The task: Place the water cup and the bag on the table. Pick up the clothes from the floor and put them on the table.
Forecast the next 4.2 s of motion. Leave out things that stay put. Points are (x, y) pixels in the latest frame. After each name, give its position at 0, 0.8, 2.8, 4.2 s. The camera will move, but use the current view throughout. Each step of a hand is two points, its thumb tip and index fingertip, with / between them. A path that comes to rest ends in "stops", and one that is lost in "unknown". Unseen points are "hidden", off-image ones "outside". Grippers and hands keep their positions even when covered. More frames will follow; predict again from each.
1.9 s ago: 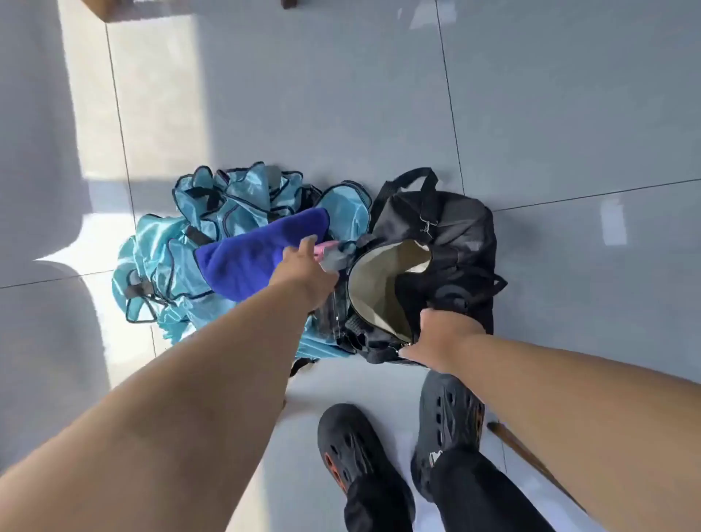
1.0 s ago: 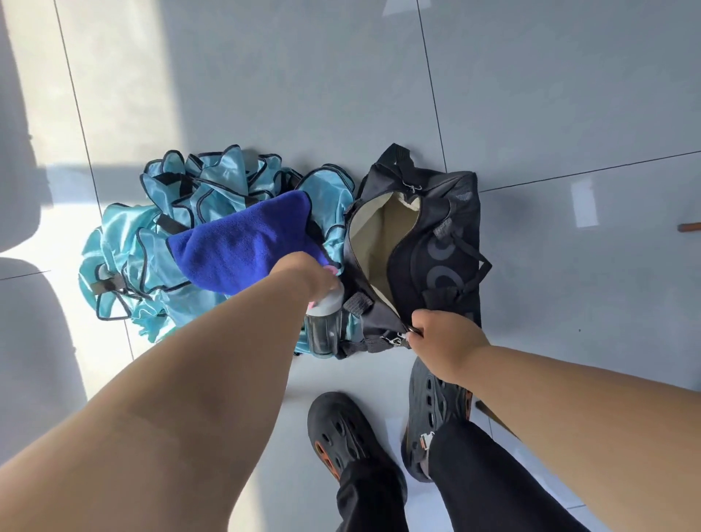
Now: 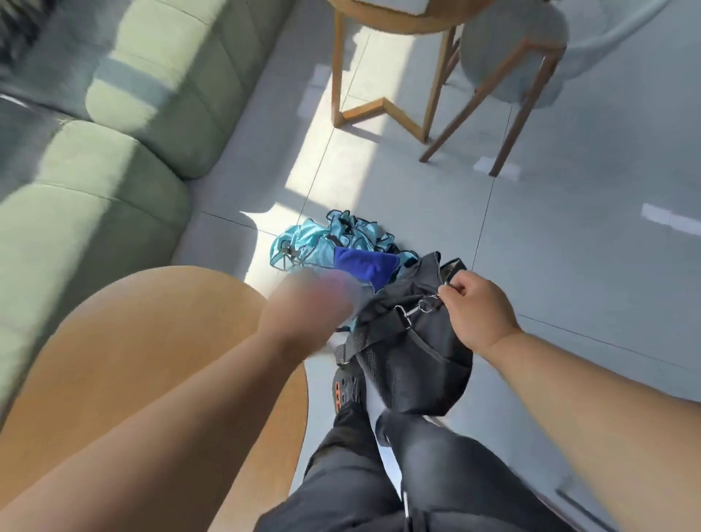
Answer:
water bottle with pink cap: (345, 294) outside outside hidden
black duffel bag: (414, 340) outside outside outside
left hand: (343, 299)/(322, 293) outside outside (234, 448)/(225, 456)
right hand: (445, 290)/(456, 305) outside outside (406, 349)/(405, 349)

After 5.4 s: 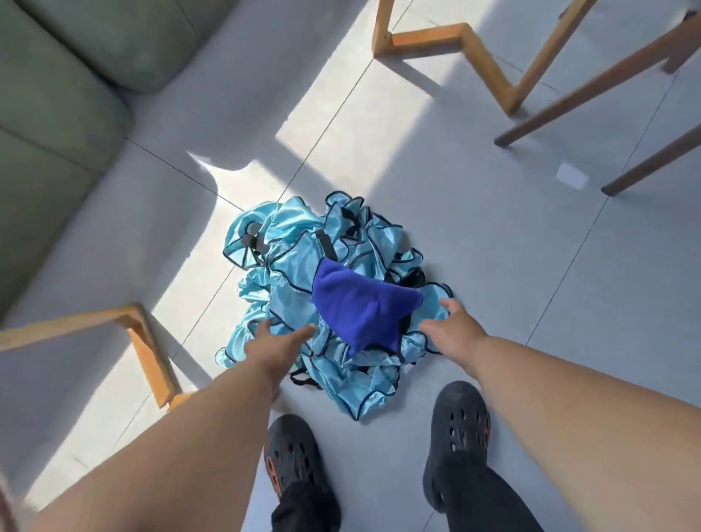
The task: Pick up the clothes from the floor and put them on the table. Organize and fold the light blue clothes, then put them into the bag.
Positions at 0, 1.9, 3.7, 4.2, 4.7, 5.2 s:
pile of light blue vests: (329, 302) outside outside outside stops
dark blue towel: (361, 307) hidden outside outside stops

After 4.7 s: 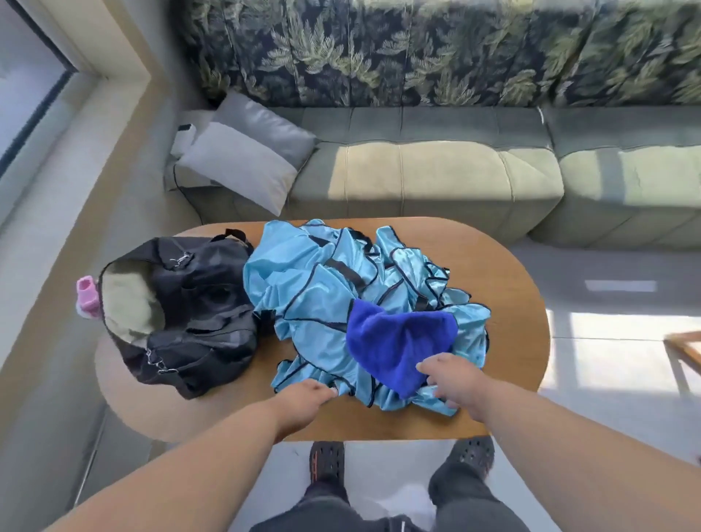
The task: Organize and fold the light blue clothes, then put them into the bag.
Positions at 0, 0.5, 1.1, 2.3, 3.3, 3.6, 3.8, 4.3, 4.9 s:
dark blue towel: (399, 342) (399, 342) (399, 342) (399, 342) (399, 342) (399, 342) (400, 360) (386, 482) (386, 482)
light blue vest with black trim: hidden hidden hidden hidden hidden hidden (382, 409) (357, 443) (324, 403)
left hand: (331, 388)/(325, 397) (305, 372)/(305, 360) (310, 381)/(303, 367) (313, 378)/(305, 364) (314, 379)/(307, 366) (312, 382)/(305, 370) (314, 385)/(305, 372) (330, 402)/(317, 373) (311, 390)/(324, 390)
right hand: (421, 368)/(421, 370) (384, 382)/(385, 373) (369, 384)/(382, 379) (367, 387)/(383, 384) (376, 387)/(385, 388) (385, 392)/(386, 393) (393, 394)/(391, 398) (362, 414)/(354, 421) (352, 411)/(345, 399)

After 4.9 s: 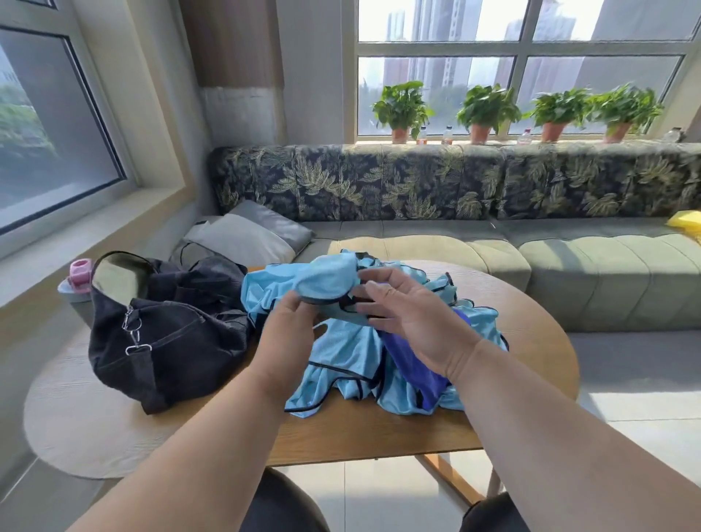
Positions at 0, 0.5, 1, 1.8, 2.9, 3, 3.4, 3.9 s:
dark blue towel: (416, 367) (420, 341) (423, 338) (445, 338) stops
light blue vest with black trim: (334, 296) (288, 331) (322, 353) (306, 342) (311, 380) (319, 385) (327, 396) (334, 415)
left hand: (318, 294)/(334, 284) (215, 308)/(221, 297) (283, 352)/(279, 367) (214, 307)/(224, 297) (212, 322)/(224, 313) (227, 325)/(231, 313) (257, 332)/(260, 305) (315, 342)/(325, 326)
right hand: (367, 286)/(358, 281) (383, 384)/(386, 376) (386, 389)/(400, 369) (402, 387)/(413, 373) (399, 346)/(397, 350) (404, 324)/(400, 332) (376, 331)/(378, 320) (348, 347)/(338, 350)

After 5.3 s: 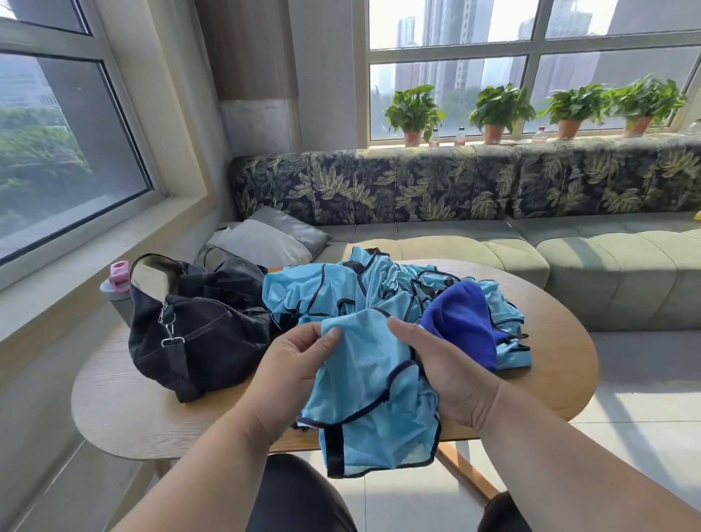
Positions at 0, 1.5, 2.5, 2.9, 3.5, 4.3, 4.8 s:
light blue vest with black trim: (370, 393) (368, 393) (374, 364) (359, 361) (351, 361) (359, 366) (389, 420)
left hand: (339, 330)/(349, 336) (341, 322)/(341, 334) (300, 325)/(309, 335) (269, 296)/(289, 306) (247, 266)/(272, 247) (259, 268)/(278, 254) (388, 388)/(364, 333)
right hand: (380, 324)/(358, 341) (392, 325)/(362, 338) (432, 296)/(406, 293) (425, 290)/(406, 279) (422, 328)/(419, 301) (425, 318)/(417, 320) (387, 306)/(383, 306)

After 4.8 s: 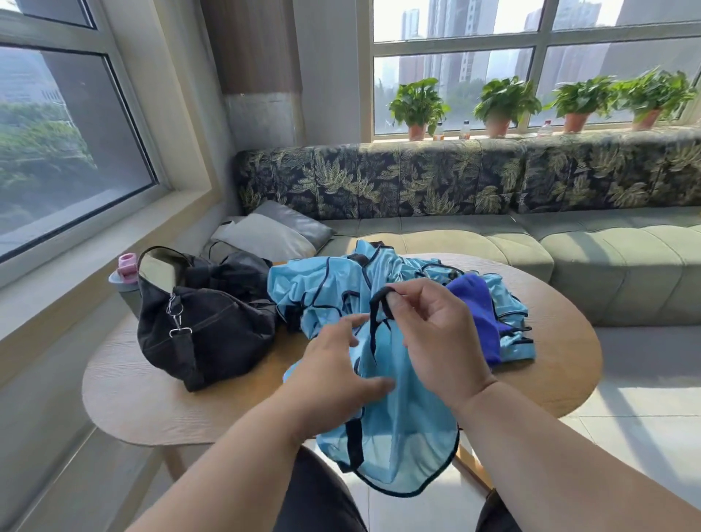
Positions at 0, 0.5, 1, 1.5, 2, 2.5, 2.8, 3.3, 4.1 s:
light blue vest with black trim: (394, 406) (357, 366) (333, 378) (346, 398) (332, 397) (324, 398) (315, 398) (318, 395) (341, 346)
left hand: (393, 376)/(370, 323) (330, 311)/(348, 306) (273, 306)/(295, 308) (372, 340)/(375, 327) (309, 305)/(324, 295) (277, 326)/(290, 302) (269, 294)/(289, 296) (249, 296)/(267, 262) (197, 200)/(213, 193)
right hand: (392, 296)/(388, 295) (410, 337)/(400, 311) (398, 324)/(398, 329) (367, 300)/(378, 321) (395, 401)/(376, 382) (379, 382)/(378, 393) (382, 363)/(381, 387) (399, 371)/(381, 367) (499, 212)/(493, 178)

